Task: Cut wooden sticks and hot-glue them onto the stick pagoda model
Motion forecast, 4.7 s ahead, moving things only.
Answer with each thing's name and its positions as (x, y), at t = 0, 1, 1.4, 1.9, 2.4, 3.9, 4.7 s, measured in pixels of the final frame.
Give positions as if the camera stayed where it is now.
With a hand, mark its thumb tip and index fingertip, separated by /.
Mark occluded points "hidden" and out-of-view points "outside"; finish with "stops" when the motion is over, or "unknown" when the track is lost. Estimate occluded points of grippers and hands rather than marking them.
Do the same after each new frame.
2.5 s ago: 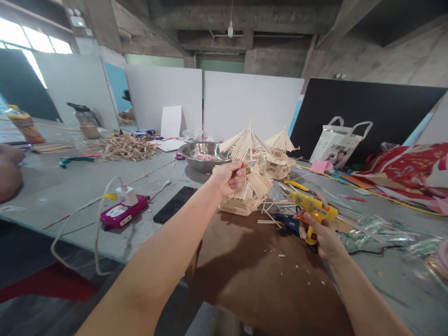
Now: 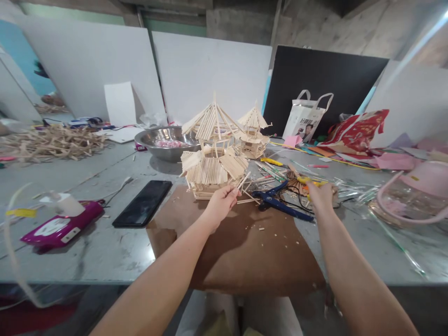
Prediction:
blue cutting pliers: (274, 199) (289, 169) (300, 171) (289, 177) (291, 178) (255, 199) (254, 198)
thin wooden stick: (242, 182) (243, 181) (244, 181) (250, 187) (248, 181) (253, 188) (253, 187)
left hand: (239, 190)/(239, 197) (239, 190)/(240, 197) (240, 191)/(242, 196) (245, 196)/(246, 200) (241, 192)/(244, 197) (246, 197)/(243, 208) (246, 197)/(247, 205)

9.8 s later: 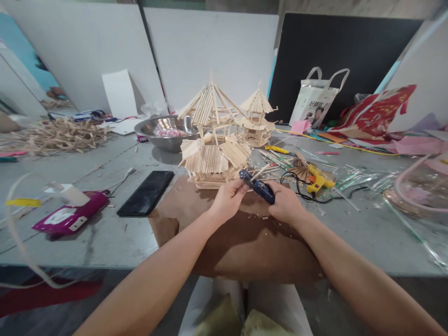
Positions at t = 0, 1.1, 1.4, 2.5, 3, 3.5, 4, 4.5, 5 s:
blue cutting pliers: (258, 187) (258, 188) (259, 188) (273, 181) (280, 182) stops
thin wooden stick: (256, 175) (258, 176) (258, 177) (255, 179) (254, 188) (253, 193) (255, 194) (256, 192) (224, 163)
left hand: (250, 186)/(253, 190) (250, 187)/(250, 196) (252, 187)/(252, 196) (248, 188)/(245, 197) (251, 193)/(244, 198) (250, 195)/(243, 199) (249, 197)/(246, 200) (256, 195)/(254, 200) (235, 170)/(235, 176)
right hand: (268, 202)/(261, 185) (268, 204)/(262, 191) (268, 202)/(260, 181) (270, 188)/(284, 171) (261, 189)/(256, 179) (259, 193)/(262, 196) (265, 184)/(262, 185) (264, 188)/(258, 189) (263, 190)/(256, 187)

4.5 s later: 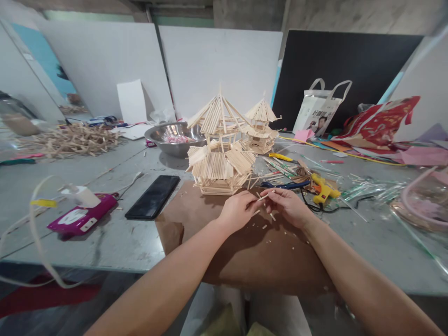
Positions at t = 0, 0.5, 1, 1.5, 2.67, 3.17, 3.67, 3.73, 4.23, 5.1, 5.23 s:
yellow hot glue gun: (324, 189) (324, 189) (324, 189) (324, 189) (324, 189) (324, 189) (324, 189) (324, 189) (328, 181) (314, 170) (308, 173)
thin wooden stick: (261, 199) (231, 169) (218, 138) (219, 137) (218, 133) (218, 134) (219, 129) (218, 131) (248, 171) (251, 180) (250, 180)
left hand: (261, 202)/(258, 207) (241, 176)/(241, 183) (219, 135)/(217, 143) (218, 134)/(217, 138) (216, 135)/(218, 137) (216, 135)/(217, 136) (219, 138)/(220, 139) (220, 141)/(220, 142) (246, 182)/(245, 188) (246, 190)/(246, 192) (246, 190)/(245, 192)
right hand: (269, 194)/(263, 196) (268, 197)/(261, 194) (266, 201)/(260, 199) (266, 201)/(260, 199) (267, 201)/(261, 200) (267, 201)/(260, 199) (311, 172)/(308, 172) (317, 173)/(315, 174) (315, 184)/(325, 181) (304, 177)/(303, 173) (297, 183)/(295, 178)

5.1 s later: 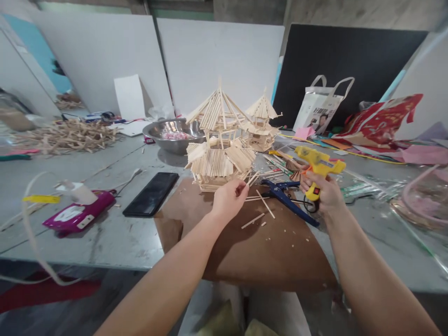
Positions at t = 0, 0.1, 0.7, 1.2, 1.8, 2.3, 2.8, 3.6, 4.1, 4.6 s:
yellow hot glue gun: (318, 166) (312, 169) (284, 190) (281, 190) (281, 190) (285, 187) (290, 183) (293, 180) (299, 177) (296, 181)
thin wooden stick: (251, 178) (250, 178) (248, 178) (248, 178) (249, 178) (249, 177) (248, 177) (248, 177) (237, 162) (215, 128)
left hand: (246, 188)/(246, 190) (246, 188)/(245, 190) (244, 188)/(243, 189) (245, 188)/(244, 189) (244, 188)/(244, 188) (244, 187)/(244, 188) (244, 187)/(244, 188) (245, 187)/(244, 188) (238, 169)/(236, 173) (218, 134)/(214, 142)
right hand: (305, 175)/(304, 171) (298, 181)/(296, 176) (276, 201)/(272, 193) (273, 202)/(272, 196) (273, 202)/(273, 195) (276, 198)/(274, 191) (280, 193)/(279, 186) (282, 189)/(283, 187) (284, 185)/(286, 186) (281, 189)/(281, 187)

